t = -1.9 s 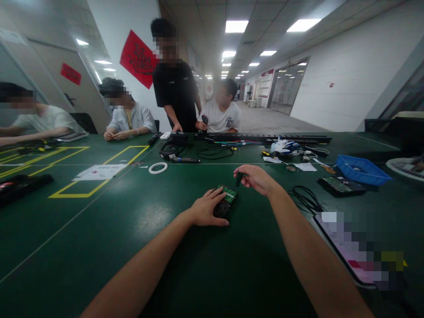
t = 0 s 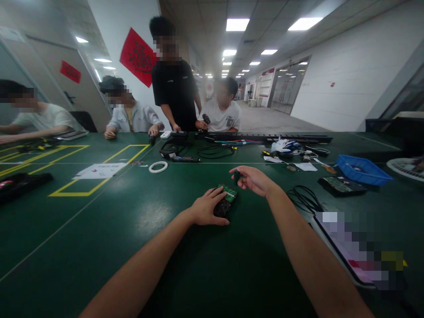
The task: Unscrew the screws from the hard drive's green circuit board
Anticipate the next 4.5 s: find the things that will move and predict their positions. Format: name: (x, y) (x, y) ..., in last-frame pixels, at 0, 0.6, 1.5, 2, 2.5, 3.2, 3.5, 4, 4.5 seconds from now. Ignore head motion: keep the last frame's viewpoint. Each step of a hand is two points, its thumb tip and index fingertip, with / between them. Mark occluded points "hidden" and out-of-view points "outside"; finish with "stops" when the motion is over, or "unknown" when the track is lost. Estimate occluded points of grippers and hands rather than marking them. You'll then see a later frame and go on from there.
right hand: (238, 169)/(232, 172) (237, 169)/(235, 172) (240, 171)/(238, 173) (240, 170)/(234, 174) (239, 169)/(234, 170) (238, 168)/(241, 171) stops

